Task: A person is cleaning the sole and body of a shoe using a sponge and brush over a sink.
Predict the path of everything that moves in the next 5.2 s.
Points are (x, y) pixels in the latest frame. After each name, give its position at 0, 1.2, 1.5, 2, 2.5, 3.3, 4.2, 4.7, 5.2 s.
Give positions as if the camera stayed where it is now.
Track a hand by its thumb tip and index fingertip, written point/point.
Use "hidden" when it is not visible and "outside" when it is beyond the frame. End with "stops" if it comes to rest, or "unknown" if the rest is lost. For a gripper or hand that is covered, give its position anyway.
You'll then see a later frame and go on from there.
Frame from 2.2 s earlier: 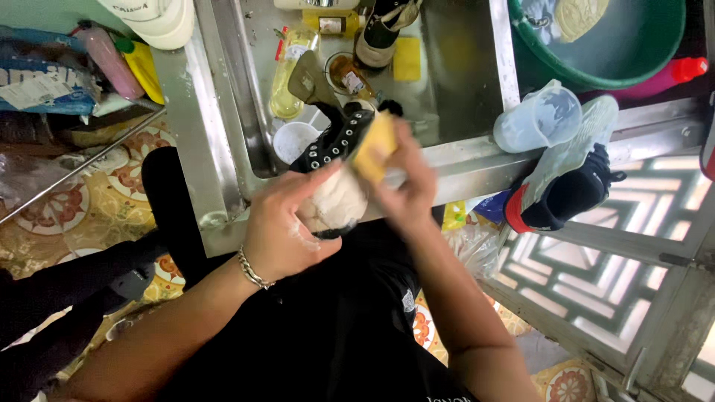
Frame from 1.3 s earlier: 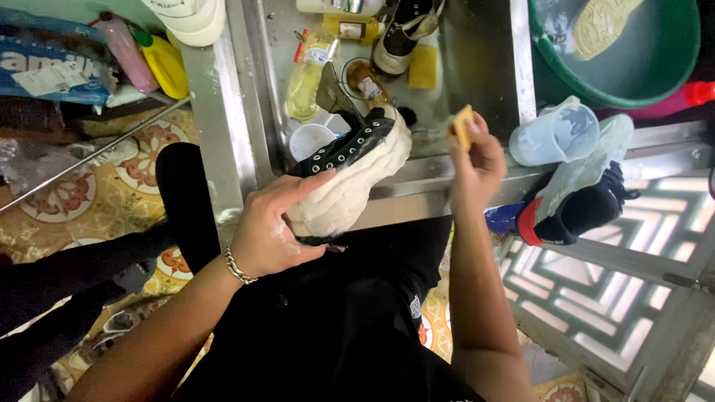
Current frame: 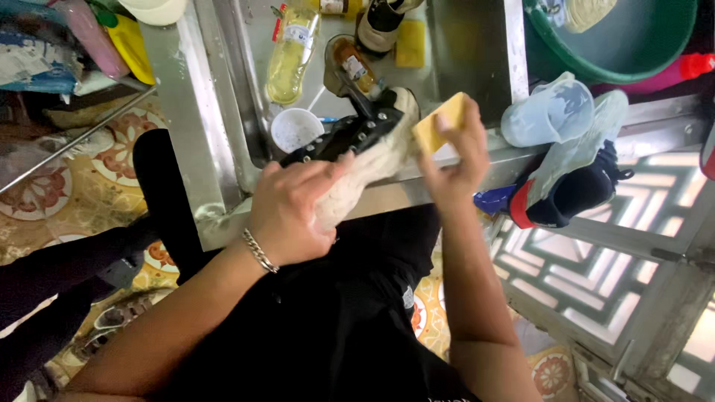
black sneaker with chunky white sole: (355, 151) (341, 144) (339, 141) (340, 143) (335, 149) (334, 141) (343, 142) stops
yellow wooden scrub brush: (439, 124) (426, 90) (425, 88) (421, 94) (393, 121) (416, 108) (425, 89) (421, 94) (407, 110)
left hand: (322, 225)/(349, 162) (284, 200)/(323, 145) (283, 195)/(323, 139) (283, 199)/(324, 144) (283, 202)/(323, 144) (277, 194)/(316, 137) (282, 197)/(328, 141) (286, 197)/(325, 139) (280, 200)/(324, 142)
right hand: (418, 141)/(436, 124) (411, 106)/(423, 92) (410, 102)/(422, 83) (406, 108)/(419, 99) (376, 148)/(387, 128) (401, 131)/(412, 114) (410, 108)/(418, 88) (406, 106)/(419, 93) (391, 132)/(404, 112)

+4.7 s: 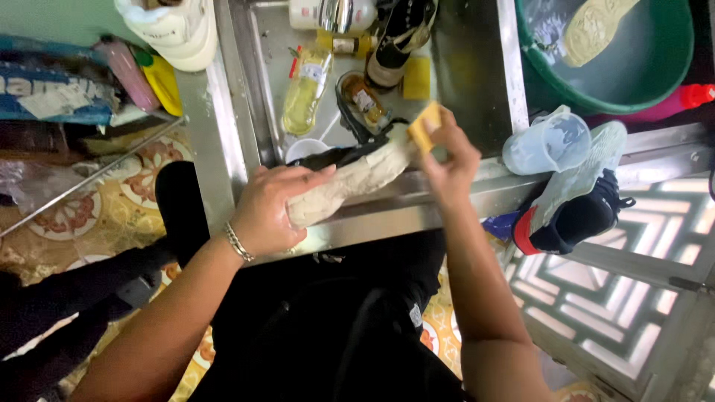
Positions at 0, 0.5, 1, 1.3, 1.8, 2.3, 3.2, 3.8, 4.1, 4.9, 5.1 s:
black sneaker with chunky white sole: (347, 174) (347, 174) (339, 177) (342, 177) (373, 170) (376, 121) (373, 157) (361, 159) (353, 157) (351, 160) (347, 157)
yellow wooden scrub brush: (425, 127) (411, 142) (379, 157) (393, 157) (459, 129) (435, 95) (451, 146) (415, 171) (360, 217) (389, 170) (376, 189)
left hand: (297, 221)/(334, 169) (292, 224)/(333, 171) (293, 217)/(332, 165) (294, 219)/(332, 167) (334, 240)/(332, 167) (405, 182)/(383, 91) (425, 171)/(418, 120) (379, 209)/(359, 201) (365, 198)/(366, 162) (383, 215)/(362, 168) (363, 217)/(357, 168)
right hand: (410, 139)/(422, 127) (397, 162)/(408, 143) (366, 190)/(376, 167) (379, 184)/(388, 163) (468, 132)/(451, 121) (443, 111)/(440, 73) (415, 163)/(452, 143) (399, 187)/(418, 168) (339, 241)/(353, 223) (377, 189)/(392, 170) (369, 211)/(376, 193)

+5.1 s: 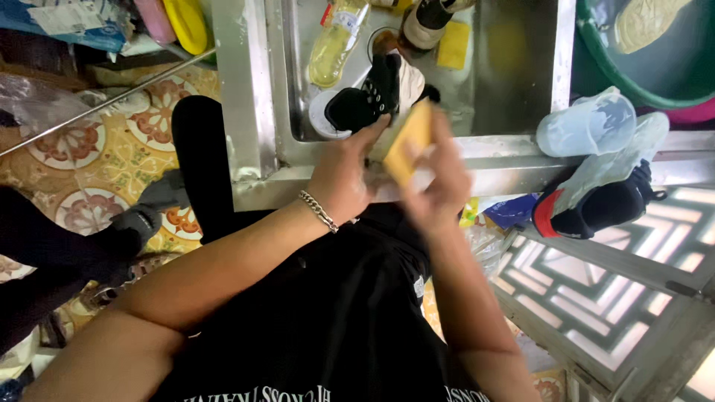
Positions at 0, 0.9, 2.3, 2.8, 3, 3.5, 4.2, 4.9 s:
black sneaker with chunky white sole: (380, 107) (386, 111) (384, 113) (358, 129) (309, 121) (277, 112) (289, 112) (359, 116)
yellow wooden scrub brush: (408, 143) (430, 131) (421, 136) (476, 112) (482, 97) (436, 97) (379, 97) (405, 94)
left hand: (388, 173)/(389, 120) (396, 168)/(390, 125) (386, 180)/(387, 131) (351, 193)/(348, 139) (303, 195)/(287, 134) (260, 178)/(252, 150) (270, 179)/(272, 122) (337, 170)/(348, 110)
right hand: (398, 165)/(408, 147) (415, 143)/(428, 131) (408, 152)/(424, 149) (468, 118)/(490, 99) (493, 89)/(471, 80) (343, 113)/(347, 103) (370, 110)/(374, 90) (394, 108)/(396, 81)

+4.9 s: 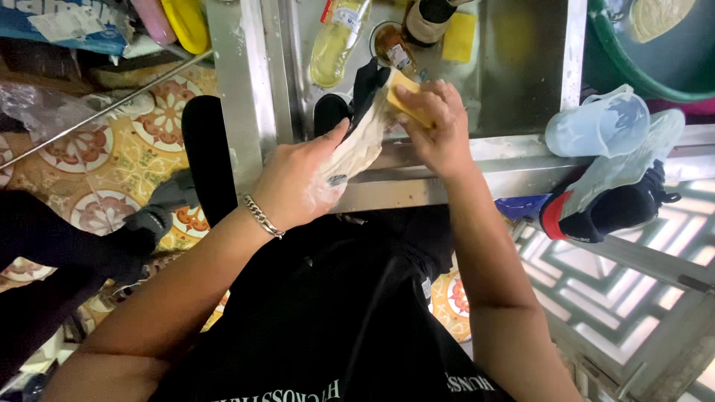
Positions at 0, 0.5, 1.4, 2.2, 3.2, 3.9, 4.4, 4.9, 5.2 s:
yellow wooden scrub brush: (407, 100) (385, 107) (391, 107) (429, 87) (407, 120) (379, 147) (395, 115) (431, 81) (427, 82)
left hand: (339, 181)/(349, 121) (340, 184)/(353, 128) (336, 176)/(355, 131) (330, 184)/(354, 133) (351, 190)/(368, 141) (342, 188)/(360, 149) (335, 198)/(356, 162) (329, 201)/(352, 148) (326, 201)/(347, 156)
right hand: (396, 115)/(398, 88) (389, 128)/(390, 109) (396, 124)/(391, 108) (418, 105)/(420, 75) (395, 135)/(427, 102) (368, 173)/(380, 148) (378, 133)/(394, 114) (416, 96)/(425, 80) (409, 97)/(422, 77)

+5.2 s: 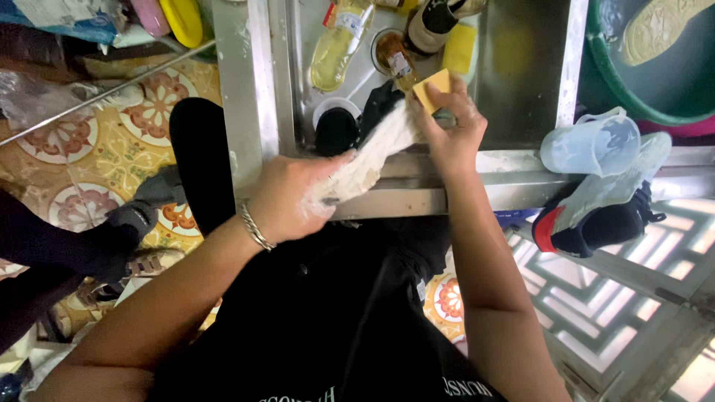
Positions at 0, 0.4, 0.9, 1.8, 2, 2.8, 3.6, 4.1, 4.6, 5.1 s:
black sneaker with chunky white sole: (364, 143) (360, 147) (370, 143) (366, 143) (357, 144) (360, 149) (391, 146) (360, 164) (347, 176) (355, 175)
yellow wooden scrub brush: (432, 92) (398, 124) (446, 102) (426, 96) (411, 97) (401, 107) (471, 132) (462, 155) (443, 162) (462, 149)
left hand: (327, 207)/(351, 162) (333, 200)/(358, 162) (332, 205)/(351, 166) (328, 200)/(355, 162) (328, 197)/(346, 155) (333, 206)/(357, 159) (321, 187)/(337, 139) (419, 207)/(420, 151) (414, 199)/(427, 154) (418, 194)/(424, 163)
right hand: (414, 106)/(428, 87) (379, 144)/(397, 125) (429, 118)/(441, 102) (405, 108)/(419, 94) (406, 112)/(411, 98) (387, 125)/(397, 110) (475, 142)/(475, 132) (461, 166)/(473, 149) (426, 178)/(446, 161) (451, 165)/(471, 147)

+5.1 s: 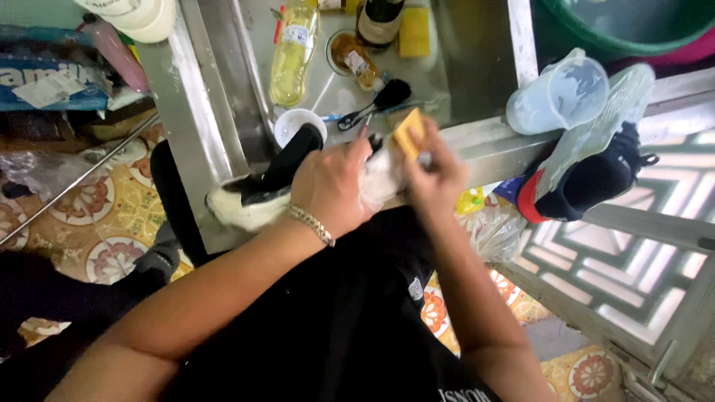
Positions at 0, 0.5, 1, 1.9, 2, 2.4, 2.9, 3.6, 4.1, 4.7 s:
black sneaker with chunky white sole: (299, 184) (344, 161) (321, 145) (311, 146) (314, 145) (318, 143) (315, 146) (303, 146) (352, 149) (338, 131)
yellow wooden scrub brush: (408, 134) (433, 135) (382, 179) (385, 163) (408, 141) (415, 140) (416, 149) (382, 168) (401, 157) (371, 184)
left hand: (371, 190)/(367, 157) (375, 217)/(346, 175) (380, 173)/(372, 151) (385, 187)/(367, 159) (385, 192)/(368, 157) (374, 195)/(367, 158) (366, 193)/(362, 164) (357, 187)/(351, 178) (368, 198)/(325, 150) (381, 216)/(368, 158)
right hand: (401, 153)/(416, 130) (440, 149)/(452, 125) (362, 201)/(376, 183) (370, 184)/(380, 165) (398, 158)/(413, 140) (407, 158)/(421, 139) (405, 161)/(421, 147) (370, 188)/(393, 157) (394, 167)/(414, 145) (355, 202)/(370, 185)

